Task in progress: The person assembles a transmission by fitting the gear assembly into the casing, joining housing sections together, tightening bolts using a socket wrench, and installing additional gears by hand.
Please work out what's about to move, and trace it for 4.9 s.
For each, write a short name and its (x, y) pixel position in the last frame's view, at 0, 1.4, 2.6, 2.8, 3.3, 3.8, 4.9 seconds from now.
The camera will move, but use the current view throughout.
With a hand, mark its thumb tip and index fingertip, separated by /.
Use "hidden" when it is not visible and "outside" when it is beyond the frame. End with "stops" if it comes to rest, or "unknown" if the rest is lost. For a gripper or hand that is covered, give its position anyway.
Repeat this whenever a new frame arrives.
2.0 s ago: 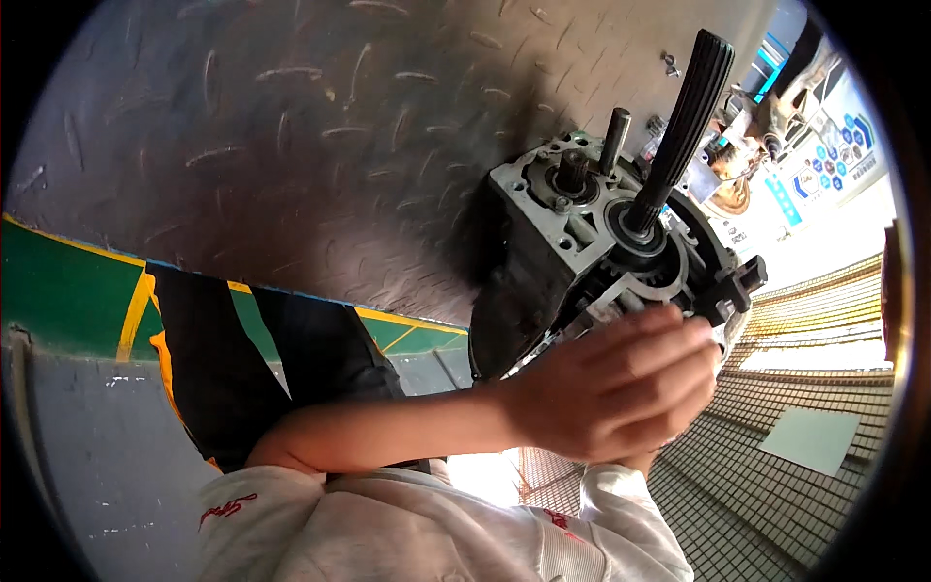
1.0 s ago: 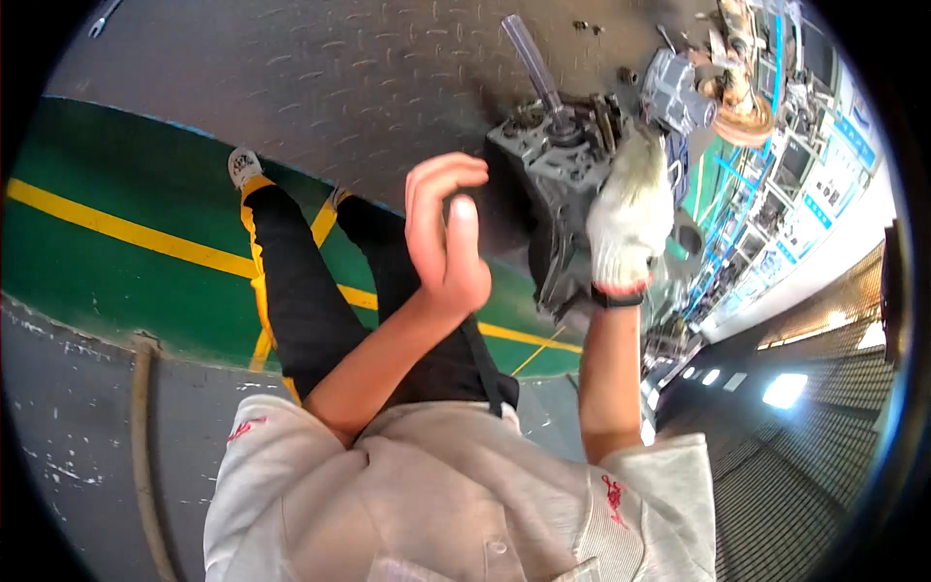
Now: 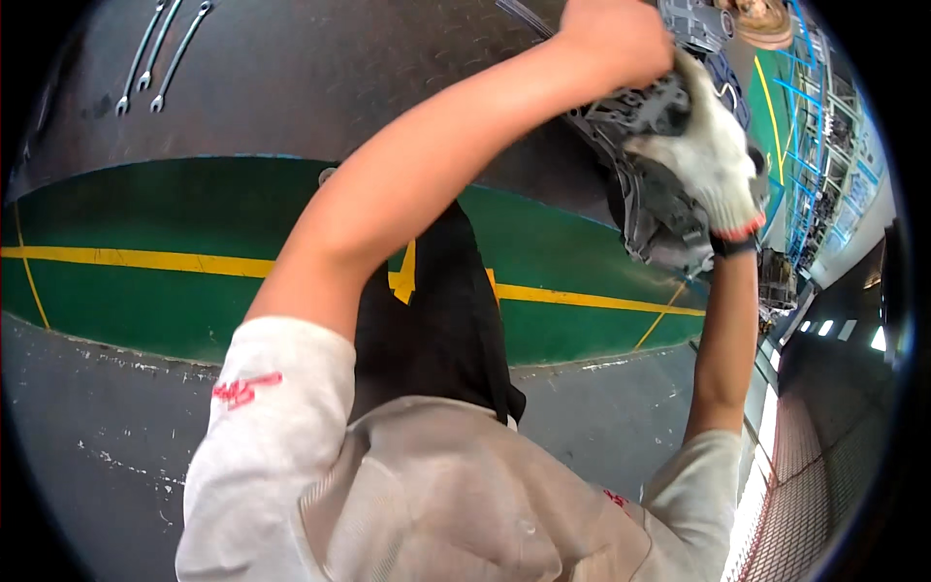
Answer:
green-gray transmission housing: (644, 167) (646, 154) (632, 156) (609, 149) (537, 141) (514, 130) (531, 146)
left hand: (658, 36)/(622, 42) (634, 50)/(610, 51) (604, 48)/(616, 32) (603, 25)/(617, 14) (602, 27)/outside (570, 82)/(529, 1) (573, 32)/outside
right hand: (625, 132)/(658, 46) (589, 124)/(632, 86) (728, 188)/(714, 170) (709, 201)/(696, 179) (649, 234)/(594, 190) (669, 234)/(662, 213) (692, 7)/(706, 2)

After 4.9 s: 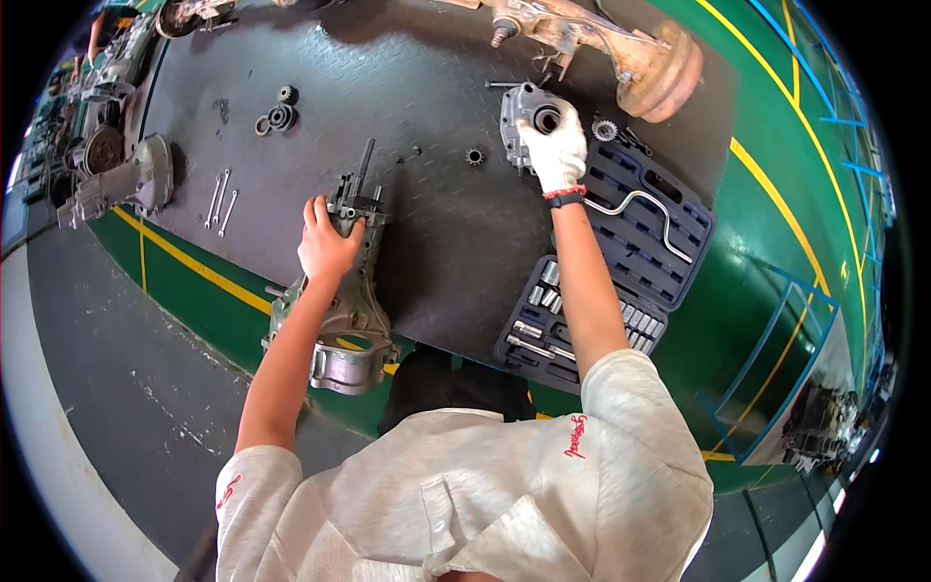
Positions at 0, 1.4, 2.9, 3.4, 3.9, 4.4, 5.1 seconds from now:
green-gray transmission housing: (349, 294) (346, 297) (334, 316) (338, 308) (346, 301) stops
silver end cover with bearing: (528, 124) (424, 94) stops
left hand: (360, 220)/(321, 196) (348, 214)/(327, 192) (356, 196)/(346, 181) (352, 196)/(346, 184) (343, 200)/(341, 188) (368, 240)/(364, 222) (364, 260)/(367, 249)
right hand: (522, 123)/(554, 102) (520, 115)/(527, 108) (379, 243)/(380, 228) (390, 249)/(394, 232) (382, 249)/(391, 239) (409, 257)/(416, 247) (579, 130)/(584, 129)

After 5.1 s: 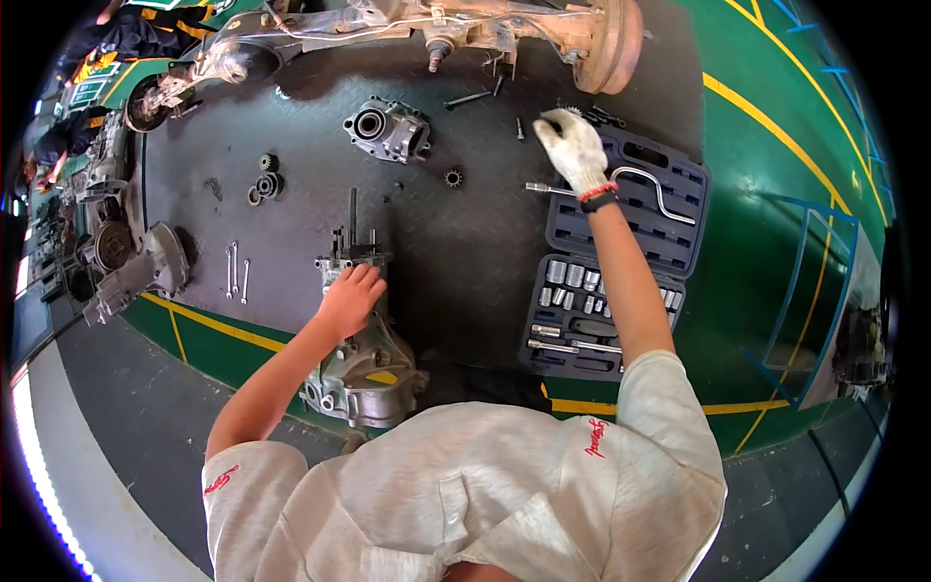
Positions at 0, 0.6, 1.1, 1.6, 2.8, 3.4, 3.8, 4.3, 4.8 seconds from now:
short steel bolt: (519, 128) (517, 121) (417, 259) hidden hidden hidden hidden hidden hidden
long steel bolt: (467, 99) (467, 99) (467, 99) (467, 99) (467, 99) (467, 99) (467, 99) (467, 99) (431, 166)
left hand: (374, 301)/(375, 291) (371, 302)/(371, 293) (331, 289)/(326, 275) (324, 358)/(309, 349) (339, 295)/(331, 298) (313, 287)/(312, 297) (314, 285)/(308, 286) (317, 289)/(312, 295) (320, 297)/(317, 309)
right hand: (543, 125)/(549, 121) (515, 129)/(519, 122) (434, 257)/(430, 247) (320, 296)/(316, 289) (426, 312)/(432, 298) (529, 297)/(537, 283) (547, 289)/(553, 278) (531, 275)/(539, 261) (456, 105)/(450, 91)

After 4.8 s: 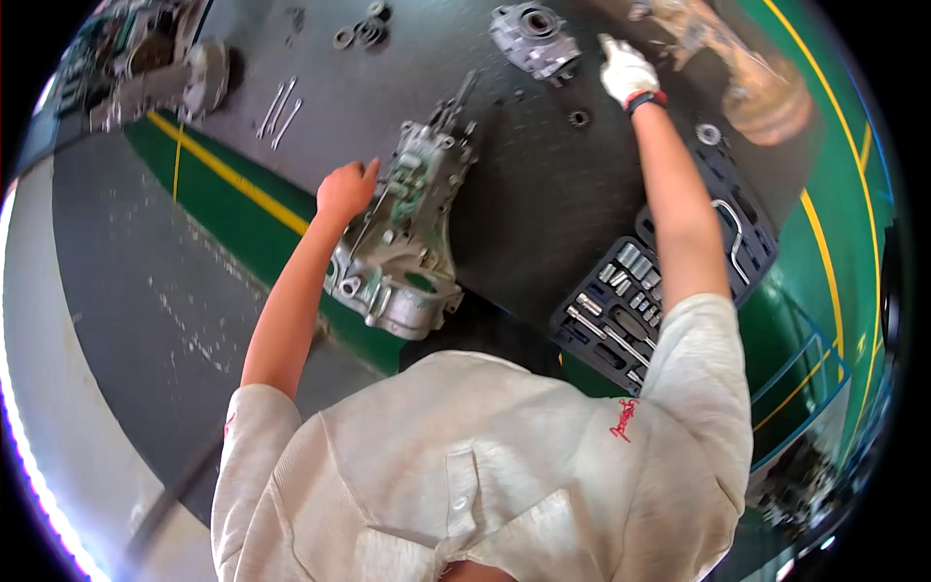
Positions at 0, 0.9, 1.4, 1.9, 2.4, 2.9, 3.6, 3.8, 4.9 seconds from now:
long steel bolt: (576, 96) (422, 226) (376, 232) (412, 233) (414, 233) hidden hidden hidden hidden
chrome speed handle socket wrench: (723, 205) (723, 205) (723, 205) (723, 205) (723, 205) (723, 205) (723, 205) (723, 205) (770, 65)
left hand: (376, 167)/(364, 179) (393, 179)/(386, 169) (376, 199)/(371, 187) (377, 197)/(374, 188) (396, 181)/(392, 176) (391, 168)/(395, 161) (378, 153)/(376, 144) (387, 166)/(386, 154) (496, 254)/(521, 178)
right hand: (608, 58)/(608, 43) (444, 214)/(444, 197) (397, 239)/(385, 225) (421, 247)/(420, 228) (428, 249)/(427, 235) (512, 266)/(515, 252) (613, 218)/(631, 203) (714, 217)/(718, 237) (479, 163)/(486, 266)

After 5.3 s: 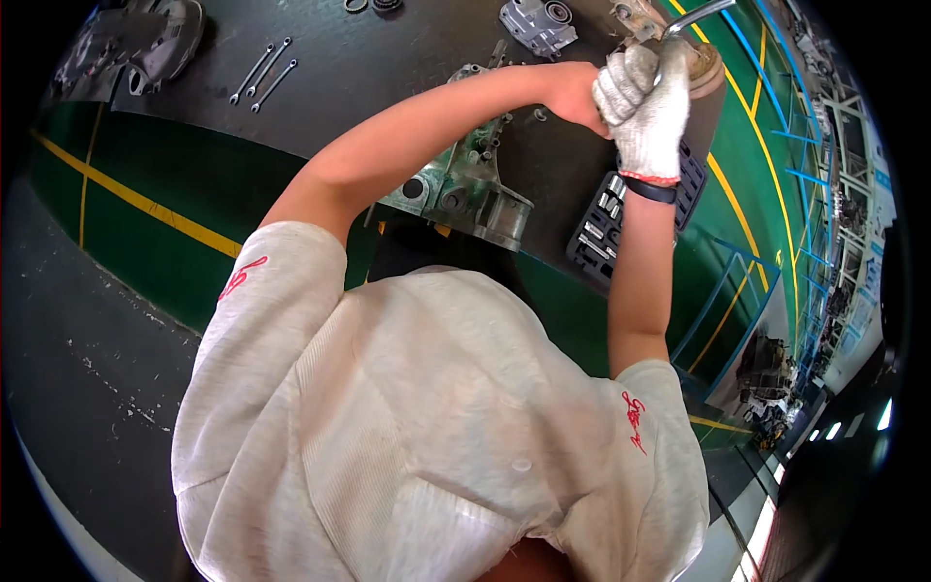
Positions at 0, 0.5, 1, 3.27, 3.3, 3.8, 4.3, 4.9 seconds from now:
chrome speed handle socket wrench: (655, 44) (616, 58) (598, 63) (512, 60) (512, 63) (525, 107) (513, 66) (534, 108)
left hand: (607, 136)/(625, 114) (574, 133)/(588, 106) (570, 129)/(566, 109) (565, 79)/(553, 91) (571, 77)/(559, 87) (580, 87)/(571, 88) (557, 72)/(545, 87) (605, 106)/(588, 110)
right hand: (678, 39)/(655, 89) (629, 52)/(617, 96) (598, 57)/(587, 68) (615, 37)/(600, 70) (610, 34)/(595, 66) (620, 34)/(604, 65) (628, 55)/(615, 87) (608, 45)/(599, 69)

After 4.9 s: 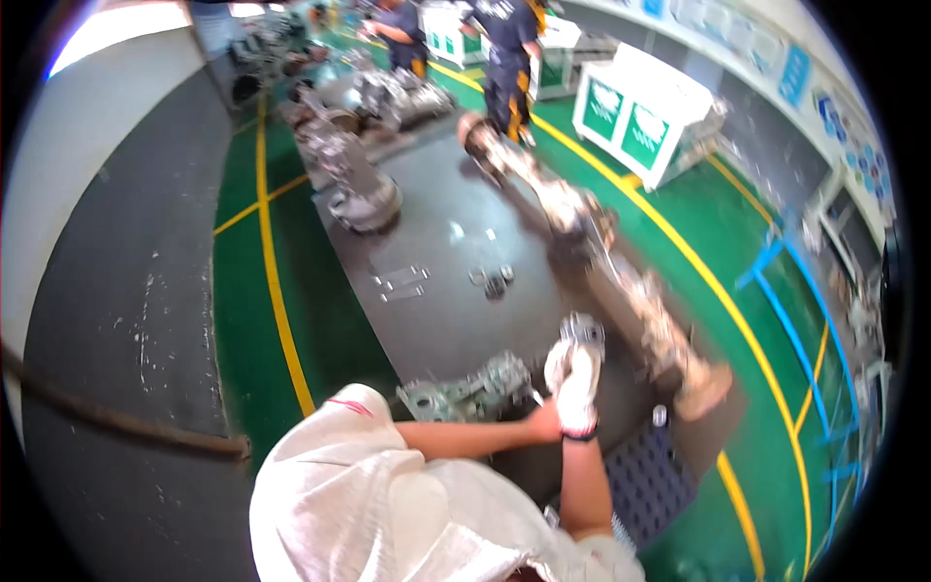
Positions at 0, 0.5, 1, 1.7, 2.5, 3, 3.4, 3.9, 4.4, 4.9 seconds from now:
chrome speed handle socket wrench: (538, 399) (564, 344) (555, 320) (471, 326) (486, 349) (489, 351) (491, 354) (494, 356) (497, 314) hidden
left hand: (578, 403)/(567, 405) (569, 341)/(556, 355) (561, 336)/(556, 342) (471, 322)/(449, 347) (495, 339)/(499, 361) (494, 302)/(515, 328) (507, 334)/(521, 350) (498, 332)/(511, 371) (511, 303)/(514, 332) (525, 390)/(535, 375)
right hand: (573, 351)/(561, 367) (627, 339)/(611, 362) (646, 305)/(627, 331) (501, 274)/(499, 304) (529, 277)/(509, 308) (515, 293)/(500, 316) (527, 282)/(512, 306) (552, 281)/(538, 318) (537, 287)/(525, 314) (519, 283)/(508, 289)

